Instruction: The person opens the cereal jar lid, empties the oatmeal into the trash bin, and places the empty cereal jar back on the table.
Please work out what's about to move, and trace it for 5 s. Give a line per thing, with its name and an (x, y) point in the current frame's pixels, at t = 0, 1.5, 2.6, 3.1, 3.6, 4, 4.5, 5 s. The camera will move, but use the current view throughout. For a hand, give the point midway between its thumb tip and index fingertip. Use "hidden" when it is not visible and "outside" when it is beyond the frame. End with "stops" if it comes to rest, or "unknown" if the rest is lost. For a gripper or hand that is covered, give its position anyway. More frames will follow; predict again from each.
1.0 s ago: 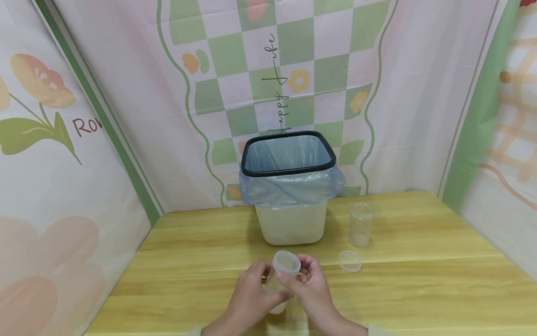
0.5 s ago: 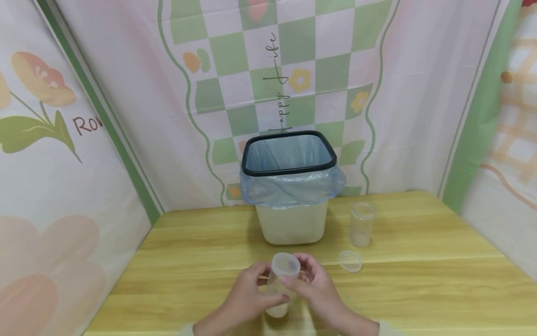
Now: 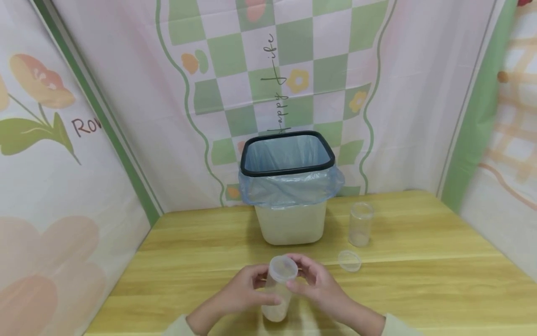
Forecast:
round translucent jar lid: (284, 268) (288, 264) (286, 261) (287, 261) (290, 265) (290, 264) (289, 262) (294, 256)
right hand: (296, 270) (296, 265) (300, 263) (298, 263) (298, 265) (298, 264) (298, 263) (305, 256)

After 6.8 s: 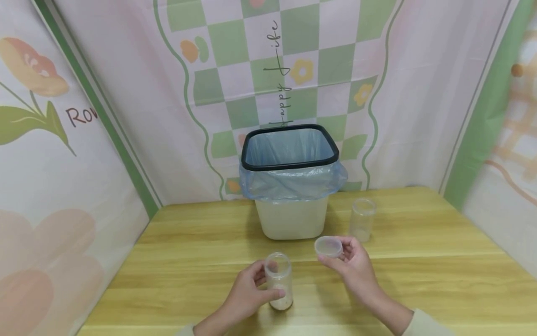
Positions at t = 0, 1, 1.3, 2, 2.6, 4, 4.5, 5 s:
round translucent jar lid: (329, 247) (334, 245) (329, 242) (322, 246) (317, 252) stops
right hand: (337, 248) (342, 243) (337, 241) (331, 245) (323, 249) (321, 251) (319, 259) (315, 269)

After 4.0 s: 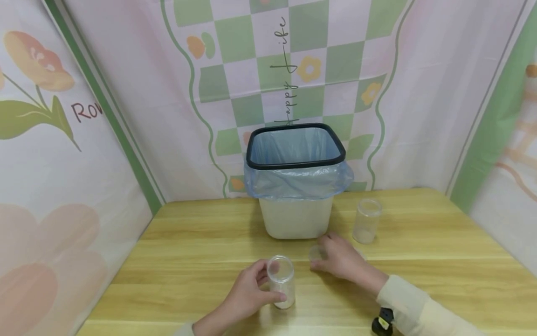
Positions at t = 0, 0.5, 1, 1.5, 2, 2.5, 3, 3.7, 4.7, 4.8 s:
clear plastic cereal jar: (282, 282) (281, 282) (282, 282) (284, 282) (288, 281) (292, 281) (293, 281) (294, 280) (302, 275) (302, 275)
left hand: (294, 279) (292, 270) (293, 272) (292, 270) (292, 271) (292, 273) (292, 274) (293, 274) (278, 235) (277, 230)
right hand: (325, 252) (323, 259) (319, 269) (318, 275) (312, 277) (306, 281) (305, 280) (305, 281) (312, 279) (313, 279)

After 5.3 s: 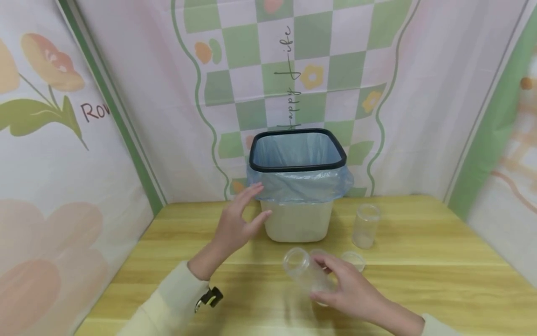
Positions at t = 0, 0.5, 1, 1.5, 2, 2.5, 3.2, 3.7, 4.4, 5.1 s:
clear plastic cereal jar: (309, 274) (315, 272) (323, 267) (329, 257) (337, 242) (349, 212) (360, 154) (347, 127) (325, 121) (320, 130)
left hand: (277, 201) (282, 177) (286, 168) (283, 164) stops
right hand: (319, 278) (326, 275) (332, 270) (340, 261) (347, 247) (360, 217) (371, 159) (361, 131) (342, 120) (333, 123)

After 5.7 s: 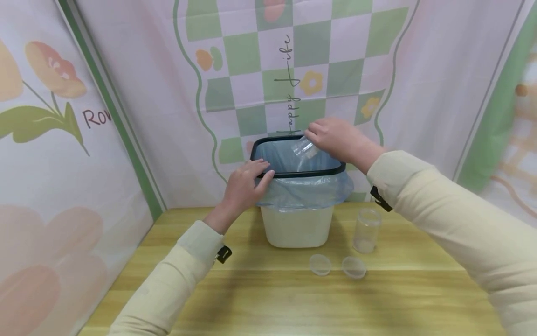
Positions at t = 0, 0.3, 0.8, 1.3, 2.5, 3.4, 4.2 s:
clear plastic cereal jar: (316, 140) (317, 140) (315, 140) (313, 140) (307, 141) (305, 136) (305, 131)
right hand: (326, 136) (326, 138) (323, 137) (319, 139) (311, 147) (311, 142) (310, 138)

